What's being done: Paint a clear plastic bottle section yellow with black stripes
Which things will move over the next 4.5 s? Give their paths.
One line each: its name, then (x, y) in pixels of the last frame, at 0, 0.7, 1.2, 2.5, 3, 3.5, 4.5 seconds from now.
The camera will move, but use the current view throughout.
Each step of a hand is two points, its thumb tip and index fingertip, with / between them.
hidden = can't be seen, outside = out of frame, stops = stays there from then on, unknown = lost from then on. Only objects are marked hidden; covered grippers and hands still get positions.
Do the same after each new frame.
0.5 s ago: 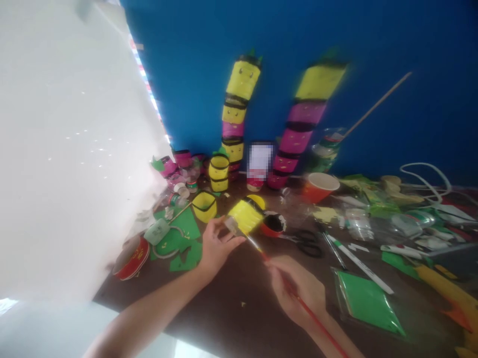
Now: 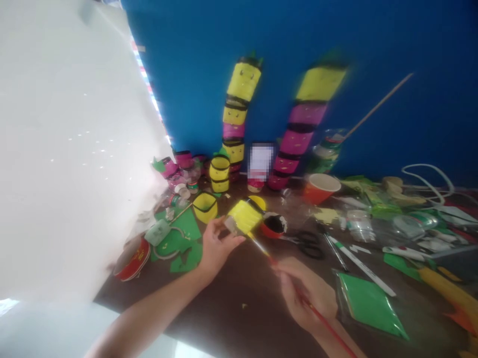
yellow plastic bottle section with black rim: (245, 217) (246, 215) (242, 213) (247, 216) (247, 217) (247, 216) (238, 209)
red-handled paintbrush: (305, 300) (325, 291) (324, 294) (305, 298) (307, 297) (302, 298) (325, 251)
left hand: (242, 237)/(225, 222) (227, 223)/(237, 217) (227, 218)/(236, 215) (236, 229)/(240, 224) (235, 228)/(239, 224) (234, 228)/(238, 225) (226, 221)/(223, 211)
right hand: (281, 270)/(274, 269) (311, 267)/(302, 264) (316, 277)/(306, 273) (286, 271)/(279, 270) (287, 269)/(279, 268) (283, 270)/(276, 269) (288, 222)/(281, 219)

